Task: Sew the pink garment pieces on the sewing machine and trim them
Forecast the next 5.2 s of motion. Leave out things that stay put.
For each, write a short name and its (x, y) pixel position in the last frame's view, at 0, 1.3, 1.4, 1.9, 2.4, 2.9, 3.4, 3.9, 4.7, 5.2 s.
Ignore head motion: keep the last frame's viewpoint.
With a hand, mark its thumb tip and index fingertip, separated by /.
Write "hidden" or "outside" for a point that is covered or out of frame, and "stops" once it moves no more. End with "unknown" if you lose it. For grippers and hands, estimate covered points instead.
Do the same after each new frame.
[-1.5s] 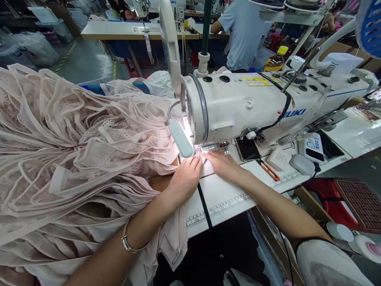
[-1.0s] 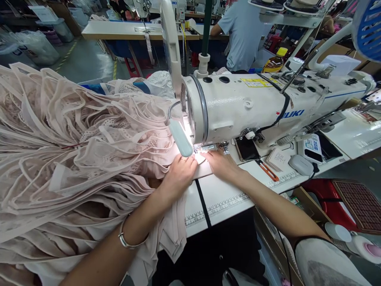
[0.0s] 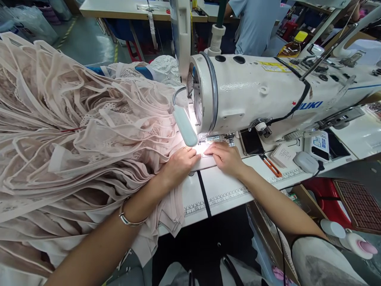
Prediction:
left hand: (196, 156)/(199, 158) (192, 155)/(198, 155) (191, 154)/(197, 154) (193, 152)/(198, 148) (194, 151)/(193, 149) (191, 148)/(194, 148) (190, 149)/(193, 152) (190, 148)/(195, 149) (191, 149)/(194, 149) (188, 147)/(194, 149)
right hand: (214, 151)/(204, 155) (214, 154)/(200, 155) (214, 155)/(200, 154) (211, 152)/(198, 149) (213, 152)/(201, 148) (215, 153)/(204, 148) (216, 153)/(201, 147) (215, 152)/(201, 145) (213, 151)/(201, 145) (213, 147)/(206, 144)

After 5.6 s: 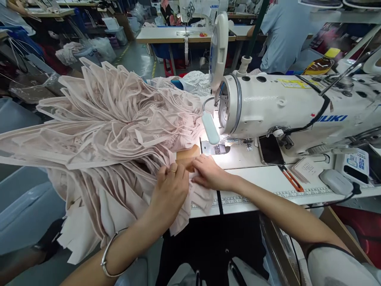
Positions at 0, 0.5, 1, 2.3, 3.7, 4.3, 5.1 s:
pink lace garment piece: (196, 191) (201, 160) (204, 155) (199, 158) (190, 159) (189, 156) (189, 155)
left hand: (181, 176)/(184, 180) (198, 211)/(200, 218) (203, 168)/(205, 165) (211, 165)/(219, 158) (218, 165)/(221, 164) (219, 163)/(224, 157) (218, 161)/(222, 155)
right hand: (193, 179)/(191, 172) (226, 162)/(227, 160) (300, 169)/(303, 167) (233, 159)/(230, 160) (226, 158)/(217, 157) (227, 155)/(217, 152) (228, 153)/(218, 154)

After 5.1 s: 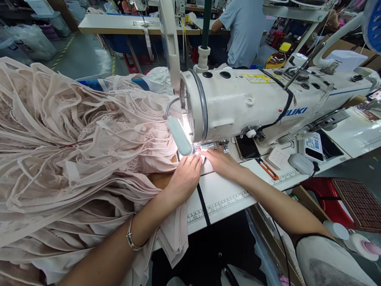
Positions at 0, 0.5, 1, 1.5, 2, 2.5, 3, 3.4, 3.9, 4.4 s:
pink lace garment piece: (166, 165) (165, 165) (198, 169) (199, 170) (199, 171) (198, 172) (197, 170) stops
left hand: (198, 166)/(202, 159) (197, 166)/(202, 157) (188, 161)/(192, 161) (193, 164)/(198, 165) (192, 166)/(195, 169) (188, 166)/(196, 163) (191, 161)/(196, 162) (189, 158)/(195, 156) (191, 158)/(191, 151) (192, 157)/(191, 154)
right hand: (207, 156)/(198, 157) (206, 156)/(197, 155) (211, 159)/(199, 160) (212, 157)/(201, 157) (209, 162)/(201, 168) (208, 163)/(198, 167) (210, 161)/(198, 162) (210, 159)/(196, 157) (210, 158)/(197, 154) (212, 157)/(203, 158)

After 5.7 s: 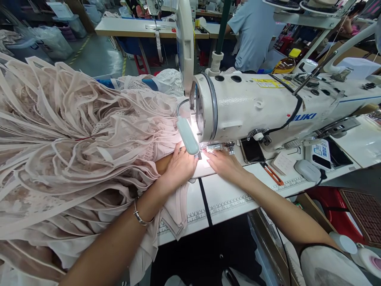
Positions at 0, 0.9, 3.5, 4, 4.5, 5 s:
pink lace garment piece: hidden (193, 192) (181, 163) (181, 162) (181, 163) (177, 165)
left hand: (196, 156)/(196, 156) (186, 150)/(193, 155) (193, 181)/(206, 169) (193, 169)/(201, 162) (195, 175)/(205, 165) (198, 170)/(200, 169)
right hand: (208, 159)/(203, 152) (216, 154)/(208, 150) (214, 165)/(214, 167) (208, 158)/(208, 160) (210, 157)/(210, 161) (208, 163)/(203, 164)

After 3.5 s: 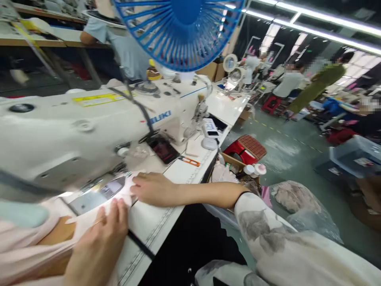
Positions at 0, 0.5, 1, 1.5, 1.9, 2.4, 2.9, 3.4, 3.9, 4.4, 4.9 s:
pink lace garment piece: (83, 222) (86, 220) (87, 220) (79, 228) (72, 231) (68, 234) (65, 234) (64, 235) (126, 205) (127, 204) (124, 208)
left hand: (115, 228)/(129, 201) (102, 217)/(114, 200) (108, 223)/(122, 198) (108, 214)/(118, 208) (117, 209)/(126, 191) (115, 206)/(123, 193) (114, 204)/(119, 191) (109, 206)/(116, 191) (100, 207)/(108, 205) (106, 208)/(117, 205) (103, 213)/(114, 203)
right hand: (134, 191)/(137, 192) (124, 188)/(126, 190) (124, 186)/(126, 191) (123, 195)/(121, 198) (129, 184)/(114, 191) (129, 184)/(111, 192) (131, 184)/(112, 189) (128, 183)/(116, 188) (134, 185)/(119, 194) (131, 185)/(121, 197) (128, 193)/(123, 205)

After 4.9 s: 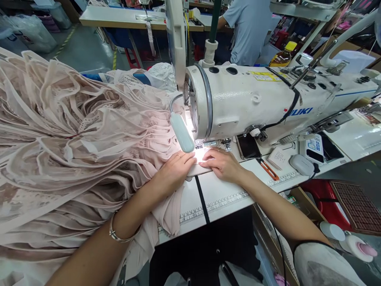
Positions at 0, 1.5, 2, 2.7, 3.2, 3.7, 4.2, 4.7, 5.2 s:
left hand: (191, 164)/(197, 162) (191, 163)/(195, 164) (191, 159)/(193, 162) (189, 154)/(193, 151) (189, 154)/(191, 156) (193, 155)/(194, 153) (193, 155)/(193, 150) (192, 155)/(193, 150) (191, 152)/(190, 149)
right hand: (208, 161)/(200, 167) (209, 161)/(200, 165) (211, 159)/(199, 160) (209, 157)/(195, 153) (211, 155)/(202, 151) stops

